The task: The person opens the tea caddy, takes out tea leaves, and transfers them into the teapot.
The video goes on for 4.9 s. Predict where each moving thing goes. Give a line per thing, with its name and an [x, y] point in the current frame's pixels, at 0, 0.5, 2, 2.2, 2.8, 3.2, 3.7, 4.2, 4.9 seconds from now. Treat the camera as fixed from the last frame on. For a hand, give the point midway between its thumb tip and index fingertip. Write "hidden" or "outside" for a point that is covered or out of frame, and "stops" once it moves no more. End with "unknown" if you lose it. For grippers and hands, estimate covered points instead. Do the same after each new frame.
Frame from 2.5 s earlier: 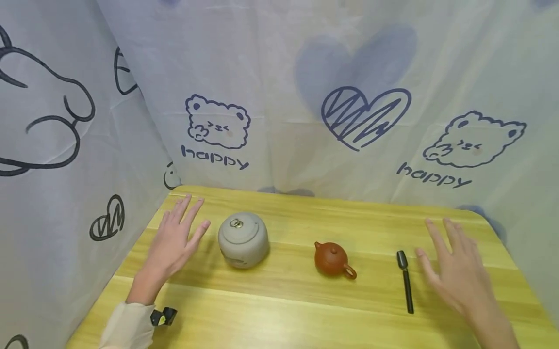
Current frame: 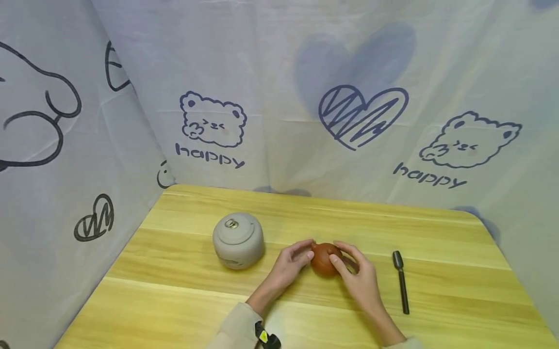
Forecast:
red clay teapot lid: [328, 253] [326, 253] [317, 249] [318, 249] [325, 251] [326, 261] [326, 277] [321, 289] [322, 291]
red clay teapot: [326, 261] [323, 261] [315, 258] stops
right hand: [329, 246] [324, 246] [314, 243] [315, 241] [324, 244] [325, 255] [324, 271] [316, 280] [317, 283]

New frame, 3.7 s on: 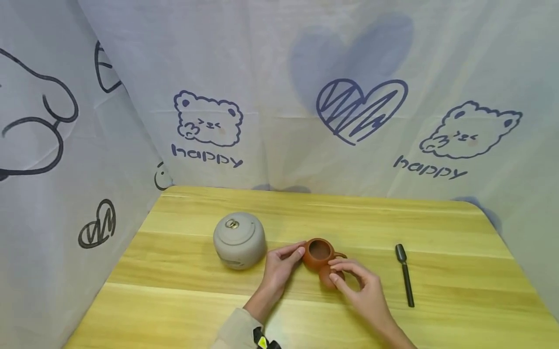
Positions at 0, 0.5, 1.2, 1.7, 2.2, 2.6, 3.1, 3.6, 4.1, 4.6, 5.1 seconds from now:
red clay teapot lid: [328, 275] [323, 287] [324, 290] [325, 288] [326, 288] [330, 290] stops
left hand: [302, 241] [301, 241] [302, 241] [302, 241] [301, 241] [301, 240] [287, 230] [259, 222] [239, 217] [234, 221] [234, 223]
right hand: [326, 268] [319, 277] [319, 280] [319, 279] [323, 274] [330, 265] [325, 247] [309, 235] [290, 232] [269, 232] [257, 233]

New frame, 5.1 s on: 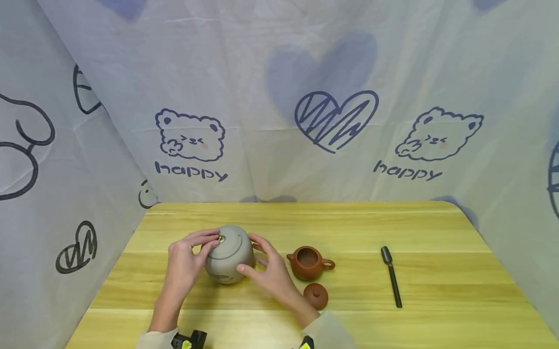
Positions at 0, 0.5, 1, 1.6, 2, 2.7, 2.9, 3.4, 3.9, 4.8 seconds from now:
grey tea caddy lid with brass ring: [224, 242] [224, 242] [225, 241] [220, 241] [210, 239] [185, 238] [182, 243] [182, 254] [184, 256] [184, 259]
left hand: [220, 235] [220, 238] [220, 239] [216, 235] [206, 233] [182, 234] [179, 238] [180, 247] [183, 250] [183, 252]

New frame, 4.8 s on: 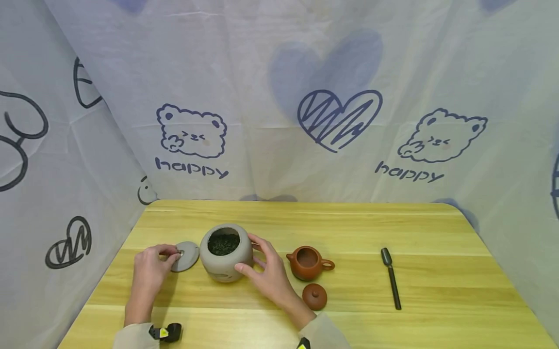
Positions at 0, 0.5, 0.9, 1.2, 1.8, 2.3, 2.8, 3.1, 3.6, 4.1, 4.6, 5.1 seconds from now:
grey tea caddy lid with brass ring: [183, 256] [172, 255] stops
black tea scoop: [392, 278] [392, 278] [392, 278] [392, 278] [392, 278] [392, 278] [392, 278] [390, 275] [384, 274] [385, 270] [382, 253] [368, 237]
left hand: [183, 249] [191, 242] [193, 237] [203, 238] [212, 243] stops
right hand: [243, 245] [245, 241] [262, 239] [284, 242] [337, 250] [373, 256] [384, 272] [384, 275] [382, 275] [382, 267] [381, 247] [374, 230]

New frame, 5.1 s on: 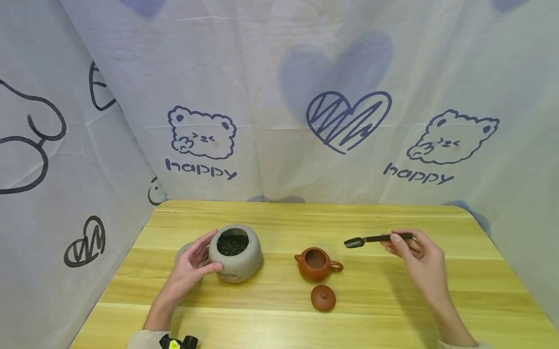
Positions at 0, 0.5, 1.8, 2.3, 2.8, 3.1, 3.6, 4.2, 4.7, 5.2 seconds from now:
black tea scoop: [378, 238] [355, 229] [283, 220] [257, 219] [242, 229] [240, 233] [242, 234] [244, 236] stops
right hand: [384, 231] [365, 221] [294, 213] [265, 210] [245, 220] [241, 226] [242, 226] [246, 226] [248, 226] [251, 225]

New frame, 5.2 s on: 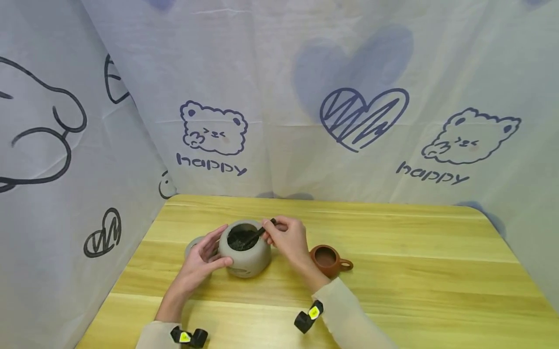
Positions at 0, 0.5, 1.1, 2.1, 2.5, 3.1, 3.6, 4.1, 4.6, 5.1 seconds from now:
black tea scoop: [258, 234] [260, 233] [263, 230] [273, 229] [281, 229] [297, 230] [313, 232] [328, 239] [340, 247] [346, 247]
right hand: [262, 222] [269, 221] [274, 217] [286, 217] [292, 218] [309, 218] [325, 220] [340, 228] [352, 235] [357, 236]

